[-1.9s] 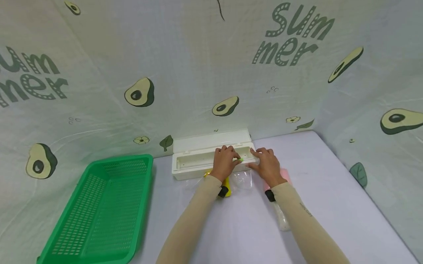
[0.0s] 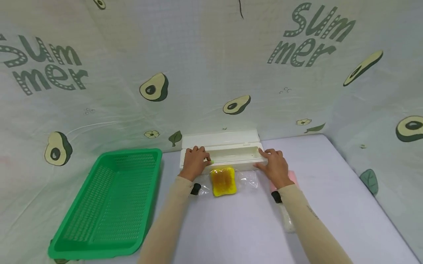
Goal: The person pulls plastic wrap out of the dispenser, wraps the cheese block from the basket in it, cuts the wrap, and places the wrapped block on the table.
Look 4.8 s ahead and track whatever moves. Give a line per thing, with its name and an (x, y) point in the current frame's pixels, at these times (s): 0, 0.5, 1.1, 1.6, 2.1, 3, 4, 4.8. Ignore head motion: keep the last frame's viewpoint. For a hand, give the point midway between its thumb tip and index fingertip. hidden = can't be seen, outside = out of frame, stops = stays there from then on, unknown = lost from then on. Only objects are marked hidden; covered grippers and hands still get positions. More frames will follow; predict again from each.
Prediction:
yellow cheese block: (223, 181) (223, 181) (223, 181) (223, 181) (223, 181) (225, 193) stops
clear plastic wrap sheet: (226, 181) (226, 181) (226, 181) (226, 181) (224, 180) (224, 192) (223, 192) (226, 200)
green slide cutter: (210, 163) (187, 164) (184, 165) hidden hidden (184, 164) stops
left hand: (211, 164) (186, 166) (184, 166) (197, 168) (196, 173) (196, 188) (225, 202) (225, 216)
right hand: (260, 158) (260, 159) (260, 158) (257, 161) (255, 171) (257, 188) (237, 190) (240, 215)

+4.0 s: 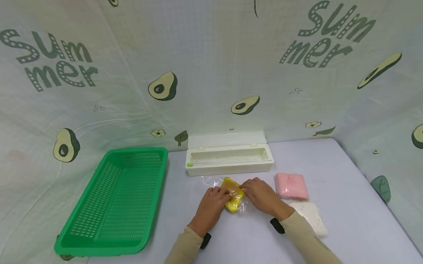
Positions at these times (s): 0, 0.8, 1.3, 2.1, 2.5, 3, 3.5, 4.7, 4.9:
yellow cheese block: (232, 194) (231, 195) (232, 195) (231, 197) (231, 197) (231, 196) (232, 197) (235, 205) (235, 205)
left hand: (230, 204) (231, 218) (229, 215) (225, 205) (225, 203) (224, 201) (230, 211) (223, 197) (223, 198)
right hand: (243, 192) (246, 217) (246, 216) (243, 205) (246, 204) (236, 209) (237, 208) (241, 192) (240, 194)

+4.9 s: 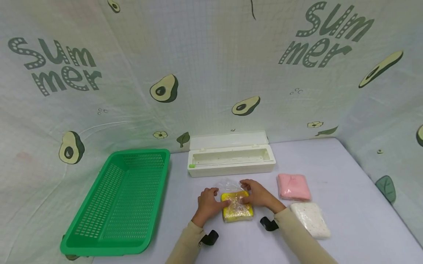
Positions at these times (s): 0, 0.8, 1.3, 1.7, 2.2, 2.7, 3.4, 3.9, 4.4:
yellow cheese block: (237, 206) (237, 206) (237, 206) (237, 207) (239, 206) (245, 203) (245, 195) (253, 189) (257, 183)
clear plastic wrap sheet: (235, 201) (237, 205) (236, 205) (237, 206) (239, 205) (245, 203) (245, 195) (253, 189) (257, 183)
left hand: (225, 199) (232, 199) (234, 213) (234, 217) (236, 211) (234, 195) (238, 206) (246, 198) (251, 192)
right hand: (242, 194) (241, 199) (242, 204) (244, 216) (247, 210) (253, 195) (255, 200) (266, 198) (270, 193)

